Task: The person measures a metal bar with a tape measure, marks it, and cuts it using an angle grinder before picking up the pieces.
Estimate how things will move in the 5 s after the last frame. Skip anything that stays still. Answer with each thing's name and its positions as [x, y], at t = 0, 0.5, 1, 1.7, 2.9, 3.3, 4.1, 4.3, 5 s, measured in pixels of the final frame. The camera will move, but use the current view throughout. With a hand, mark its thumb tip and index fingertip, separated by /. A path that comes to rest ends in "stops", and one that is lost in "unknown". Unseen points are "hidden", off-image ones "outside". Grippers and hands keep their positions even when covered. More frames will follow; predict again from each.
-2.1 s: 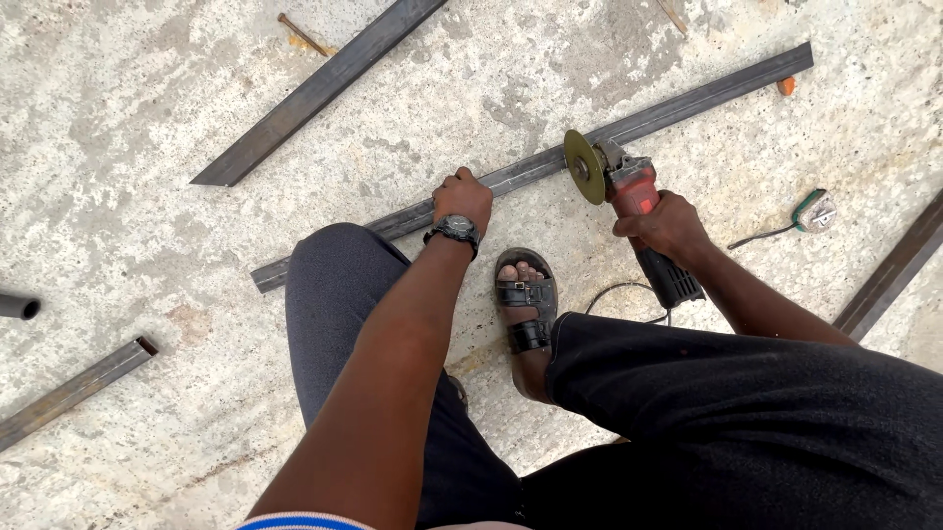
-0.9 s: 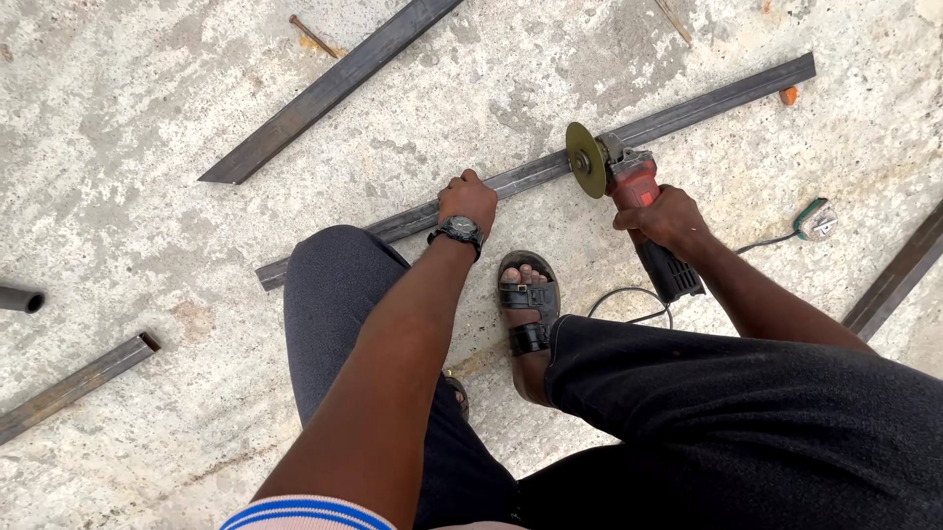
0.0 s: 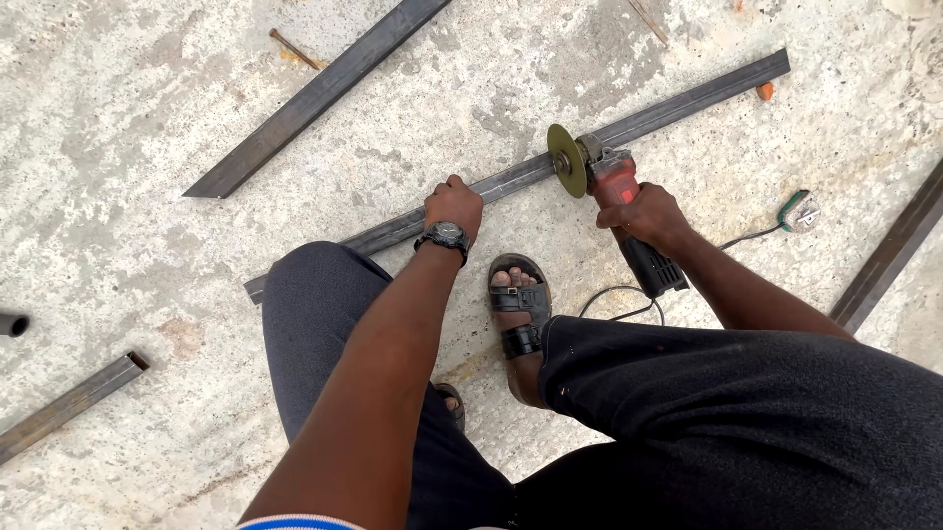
red and black angle grinder: [616, 191] [616, 194] [618, 191] [620, 191] [618, 191] [617, 179] [617, 182] [616, 177] [616, 167]
right hand: [602, 226]/[622, 215] [603, 230]/[625, 220] [603, 226]/[625, 218] [607, 227]/[626, 219] [607, 228]/[627, 223] [602, 213]/[617, 215] [604, 217]/[615, 219] [603, 210]/[616, 214] [601, 200]/[612, 201]

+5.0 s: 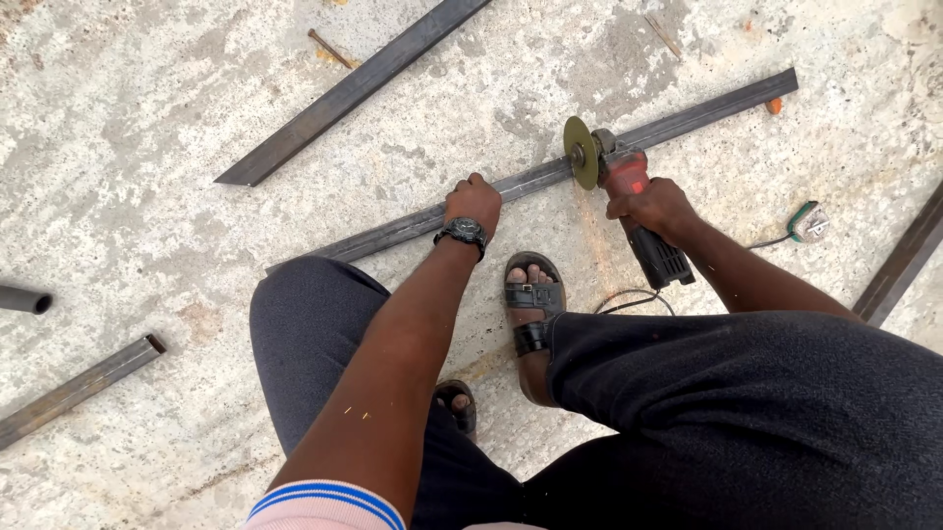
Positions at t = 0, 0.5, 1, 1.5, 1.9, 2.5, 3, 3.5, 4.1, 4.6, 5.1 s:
red and black angle grinder: [628, 183] [629, 177] [735, 202] [726, 292] [718, 261] [665, 235] [661, 238] [657, 238] [657, 237] [657, 232] [654, 227]
long grey rectangular steel tube: [442, 216] [444, 217] [436, 181] [489, 221] [485, 219] [484, 207] stops
left hand: [480, 211]/[475, 200] [482, 212]/[477, 200] [478, 180]/[456, 171] [540, 216]/[530, 192] [478, 233]/[473, 219] [483, 211]/[481, 209] [485, 215]/[484, 214] [482, 217]/[483, 217] stops
right hand: [612, 214]/[622, 216] [614, 212]/[630, 212] [698, 218]/[709, 210] [701, 304]/[715, 298] [693, 295]/[716, 272] [644, 263]/[664, 240] [639, 267]/[661, 243] [639, 266]/[659, 244] [638, 267]/[658, 246] [639, 260]/[658, 241] [635, 255]/[655, 234]

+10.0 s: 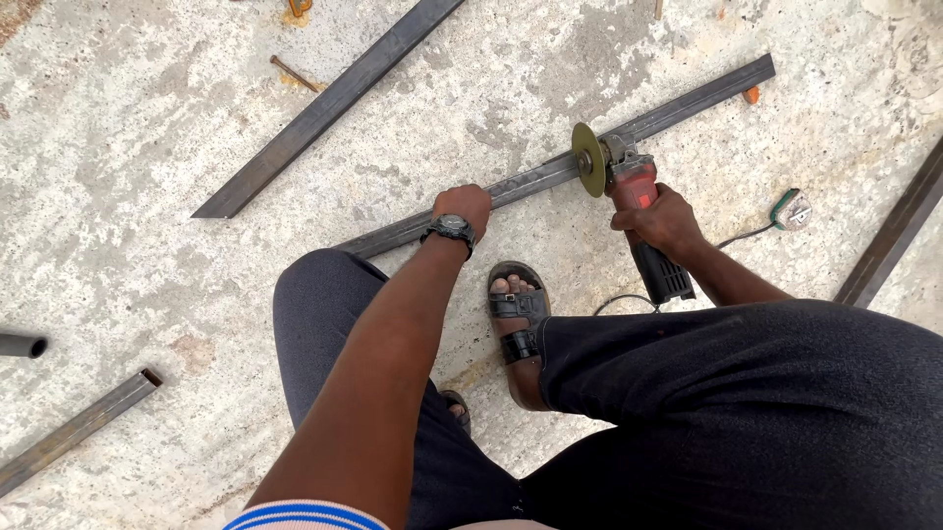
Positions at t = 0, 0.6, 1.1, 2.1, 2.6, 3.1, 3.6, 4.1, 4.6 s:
red and black angle grinder: [634, 196] [632, 199] [630, 201] [622, 189] [623, 195] [623, 198] [621, 186] [678, 190] [732, 263]
long grey rectangular steel tube: [471, 200] [469, 199] [467, 200] [461, 204] [461, 204] [455, 198] [456, 202] [451, 207] [456, 210]
left hand: [472, 213]/[474, 214] [471, 213]/[471, 210] [469, 213]/[471, 211] [464, 215]/[466, 215] [464, 215]/[466, 214] [458, 208]/[460, 210] [462, 212]/[464, 212] [459, 217]/[458, 207] [638, 373]/[688, 362]
right hand: [616, 227]/[637, 206] [615, 232]/[635, 213] [614, 233]/[633, 214] [605, 219]/[624, 201] [605, 227]/[623, 209] [606, 229]/[625, 210] [603, 218]/[621, 199] [648, 215]/[664, 195] [697, 272]/[692, 268]

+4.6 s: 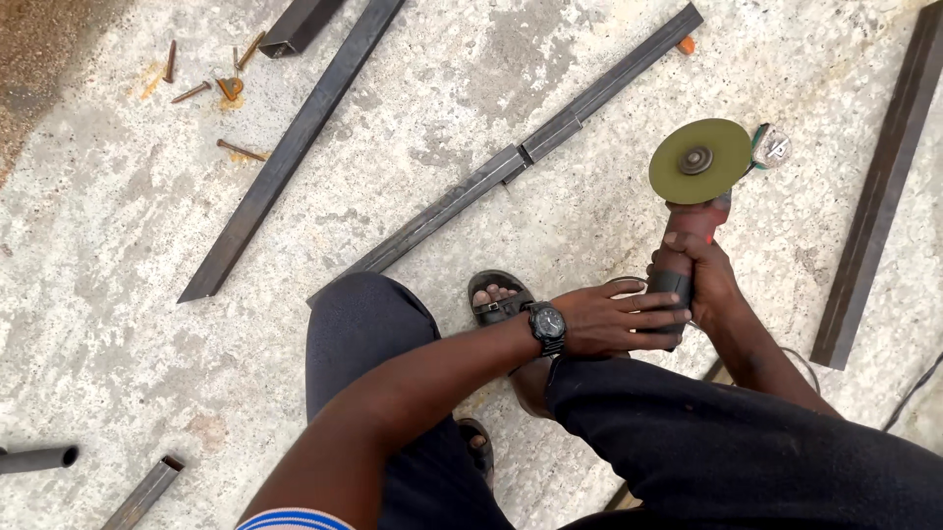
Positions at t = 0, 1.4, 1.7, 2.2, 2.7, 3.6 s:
red and black angle grinder: [691, 224] [713, 298] [708, 300] [695, 306] [703, 309] [814, 311]
long grey rectangular steel tube: [420, 227] [429, 209] [432, 198] [420, 199] [435, 211] [448, 206]
left hand: [630, 351]/[675, 332] [476, 188]/[466, 164] [491, 176]/[480, 157] [475, 161]/[470, 161] [490, 188]/[478, 176] [488, 193]/[481, 166]
right hand: [671, 239]/[670, 235] [675, 319]/[690, 307] [671, 322]/[688, 305] [659, 325]/[680, 305] [663, 323]/[692, 300] [823, 251]/[891, 228]

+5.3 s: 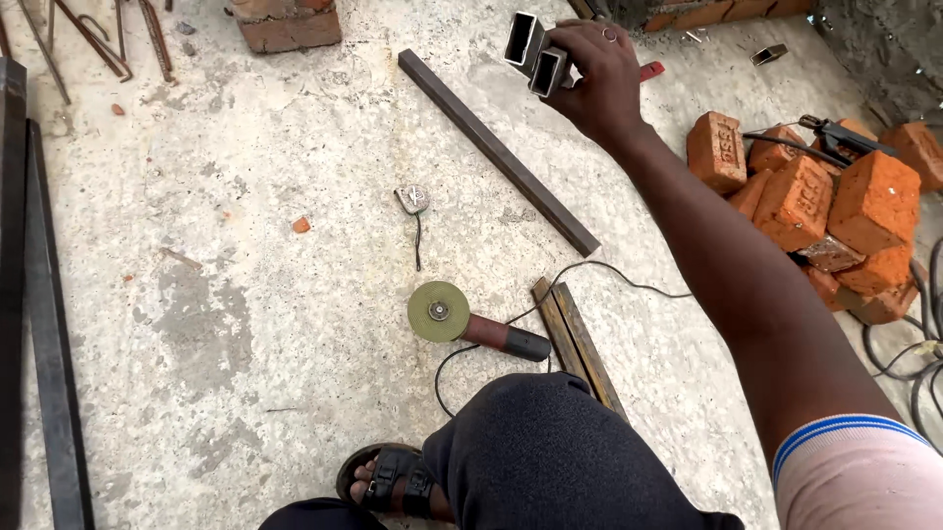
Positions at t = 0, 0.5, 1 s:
medium grey rectangular steel tube: [525, 44] [614, 224] [630, 296]
right hand: [539, 83]/[548, 38] [603, 248]/[620, 230] [627, 318]/[630, 291]

